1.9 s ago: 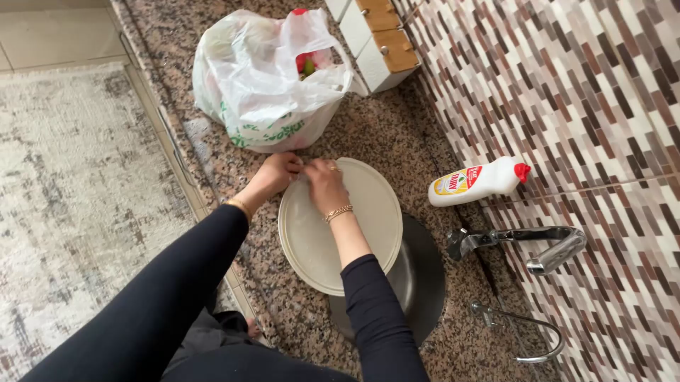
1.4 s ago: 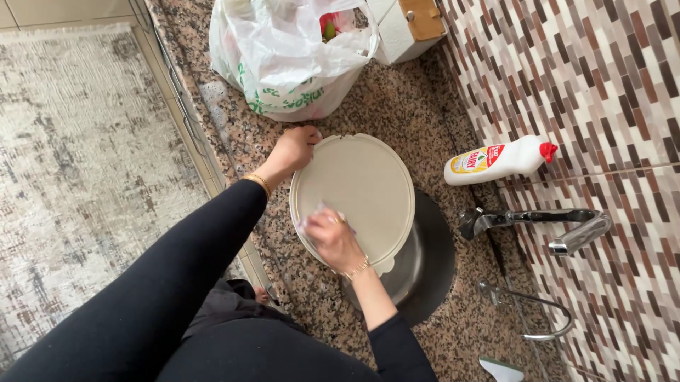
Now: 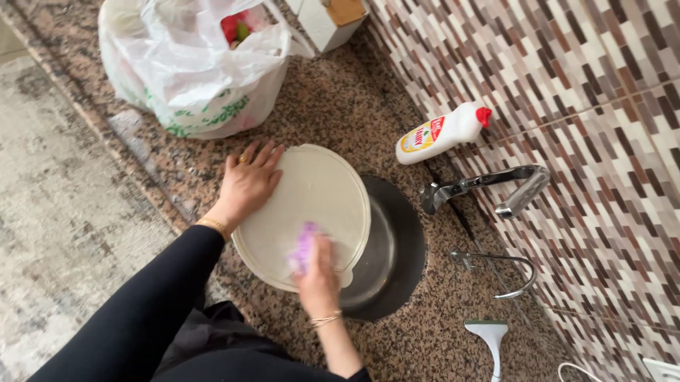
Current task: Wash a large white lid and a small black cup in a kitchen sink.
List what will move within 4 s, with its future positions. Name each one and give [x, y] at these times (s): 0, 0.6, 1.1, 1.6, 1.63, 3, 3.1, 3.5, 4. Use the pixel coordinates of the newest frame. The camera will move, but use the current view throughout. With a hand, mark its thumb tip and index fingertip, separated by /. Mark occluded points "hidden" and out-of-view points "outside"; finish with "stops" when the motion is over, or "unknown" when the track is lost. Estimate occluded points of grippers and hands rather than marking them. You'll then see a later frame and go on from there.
large round white lid: [302, 219] [301, 213] [331, 191] [298, 192] [295, 192] [296, 204] stops
purple sponge cloth: [304, 248] [318, 247] [405, 223] [302, 255] [308, 253] [271, 217] [308, 204] [278, 231] [302, 225]
left hand: [279, 173]/[280, 146] [274, 164]/[282, 143] [285, 162]/[280, 132] [263, 169]/[243, 152] [261, 171]/[242, 153] [248, 183]/[244, 153] [249, 180]/[245, 153] stops
right hand: [292, 255]/[310, 226] [307, 251]/[318, 238] [388, 222]/[402, 210] [290, 264]/[298, 243] [297, 258]/[306, 237] [274, 225]/[277, 204] [305, 196]/[307, 196] [274, 237]/[274, 222] [299, 235]/[301, 212]

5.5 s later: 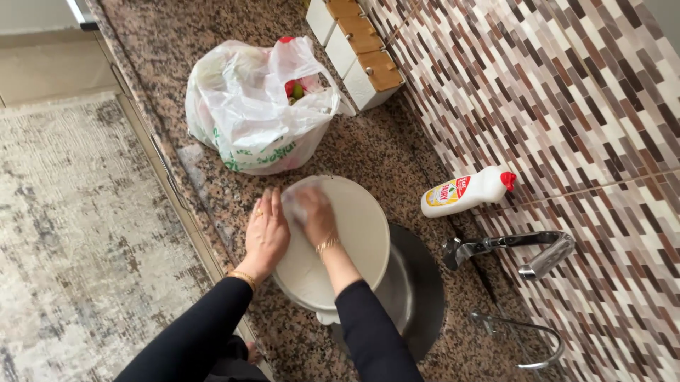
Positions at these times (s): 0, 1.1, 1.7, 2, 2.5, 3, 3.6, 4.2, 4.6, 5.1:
large round white lid: [329, 243] [328, 243] [329, 245] [339, 232] [338, 232] [339, 231] [346, 231] [340, 221] [333, 227] [332, 236]
purple sponge cloth: [297, 201] [302, 198] [290, 229] [301, 257] [307, 279] [303, 263] [307, 252] [385, 282] [393, 235] [360, 198]
left hand: [277, 215]/[274, 187] [277, 175]/[281, 171] [315, 190]/[303, 193] [304, 196]/[317, 183] [295, 202]/[319, 179] [296, 203]/[318, 178] [310, 204]/[324, 179] [303, 196]/[319, 172] [299, 198]/[316, 177] [297, 202]/[311, 181]
right hand: [295, 215]/[293, 194] [293, 206]/[292, 186] [276, 238]/[263, 234] [284, 268]/[287, 261] [290, 274]/[304, 262] [279, 251]/[288, 243] [281, 237]/[291, 225] [371, 285]/[377, 278] [391, 220]/[398, 222] [346, 196]/[350, 182]

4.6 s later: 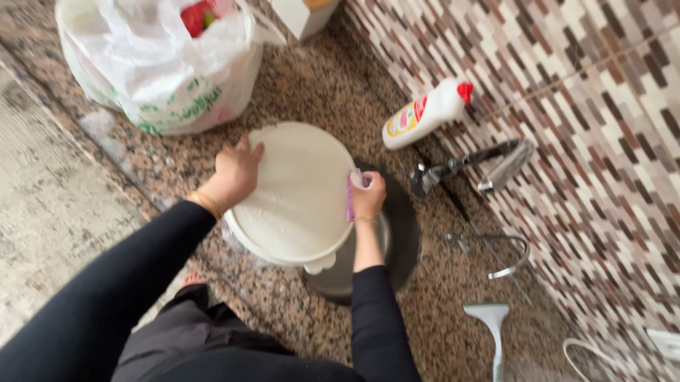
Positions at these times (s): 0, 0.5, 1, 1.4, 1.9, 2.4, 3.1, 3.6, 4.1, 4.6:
large round white lid: [291, 194] [291, 204] [300, 206] [308, 203] [320, 206] [323, 212] [389, 240] [367, 238] [393, 272] [374, 250]
purple sponge cloth: [355, 191] [313, 157] [376, 99] stops
left hand: [245, 171]/[261, 143] [243, 175]/[255, 149] [243, 206]/[242, 171] [261, 214]/[260, 168] [275, 221]/[268, 178] [280, 223]/[276, 181] [335, 217]/[331, 230] [327, 191]/[334, 174] [351, 210]/[356, 218] [348, 187]/[349, 193]
right hand: [351, 175]/[359, 176] [297, 158]/[298, 142] [418, 162]/[430, 163] [359, 204]/[369, 212] [397, 173]/[390, 179] [381, 217]/[371, 215] [450, 242]/[442, 246] [446, 259]/[424, 247] [448, 300]/[447, 285] [418, 287]/[415, 279]

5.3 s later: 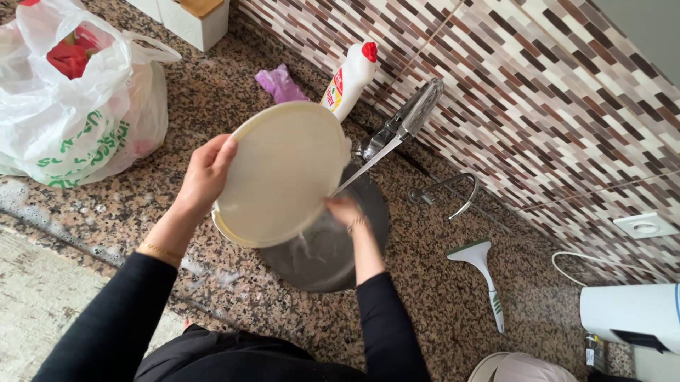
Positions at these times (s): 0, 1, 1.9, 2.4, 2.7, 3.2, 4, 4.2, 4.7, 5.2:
large round white lid: [282, 174] [264, 168] [327, 237] [345, 203] [308, 163] [285, 184] [359, 189] [355, 201] [336, 211] [316, 183]
left hand: [233, 140]/[247, 143] [179, 172]/[194, 162] [262, 199]/[276, 207] [276, 170]/[287, 178] [227, 123]/[245, 132] [215, 142]/[219, 125] [318, 174]/[303, 168] [361, 158]/[341, 130] [282, 188]/[266, 186] [261, 200]/[266, 203]
right hand: [323, 198]/[326, 204] [343, 172]/[342, 178] [391, 259]/[386, 245] [397, 242]/[400, 226] [381, 209]/[365, 203] [361, 176]/[351, 164] [394, 166]/[390, 161] [391, 180]/[388, 171] [406, 216]/[399, 210] [395, 211]/[382, 196]

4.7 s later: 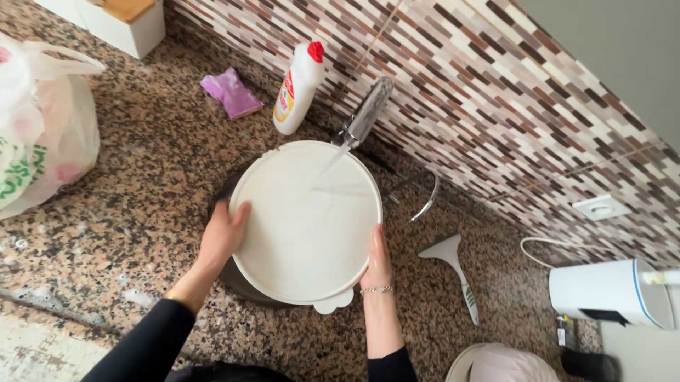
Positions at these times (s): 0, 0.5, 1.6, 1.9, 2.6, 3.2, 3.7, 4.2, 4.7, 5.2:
large round white lid: [306, 223] [281, 201] [324, 250] [292, 241] [232, 224] [197, 225] [246, 284] [279, 298] [269, 256] [280, 259]
chrome faucet handle: [324, 178] [324, 178] [324, 178] [324, 178] [324, 178] [311, 182] stops
left hand: [247, 204]/[229, 203] [224, 221]/[231, 222] [250, 241]/[256, 249] [212, 229]/[232, 228] [169, 231]/[173, 210] [146, 239]/[157, 220] [167, 281]/[197, 254] [189, 290]/[215, 281] [198, 231]/[203, 214] [208, 244]/[212, 240]
right hand: [378, 223]/[371, 216] [367, 220]/[353, 204] [393, 233]/[392, 216] [406, 222]/[375, 227] [309, 188]/[307, 194] [274, 212]/[281, 181] [318, 287]/[308, 269] [348, 307]/[335, 289] [334, 263]/[328, 253] [339, 267]/[349, 253]

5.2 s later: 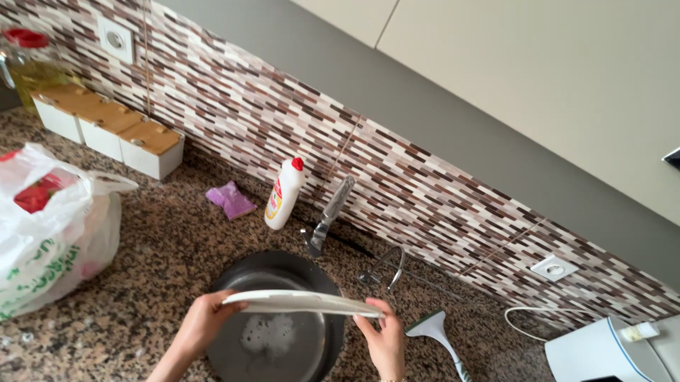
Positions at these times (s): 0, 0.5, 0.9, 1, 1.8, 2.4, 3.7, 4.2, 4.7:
large round white lid: [303, 303] [316, 300] [412, 340] [451, 361] outside outside outside outside hidden
small black cup: outside outside outside outside outside outside [554, 332] [383, 292] [238, 304]
black cup lid: outside outside outside outside outside outside [608, 325] [409, 284] [257, 294]
left hand: [242, 303]/[244, 300] [254, 297]/[259, 296] [336, 319]/[341, 309] [361, 333]/[366, 319] outside outside [379, 361]/[389, 334] [381, 314]/[368, 269] [261, 323]/[237, 274]
right hand: [357, 316]/[365, 303] [371, 326]/[372, 318] [486, 379]/[486, 371] outside outside outside [543, 336]/[582, 332] [356, 299]/[392, 271] [265, 297]/[273, 259]

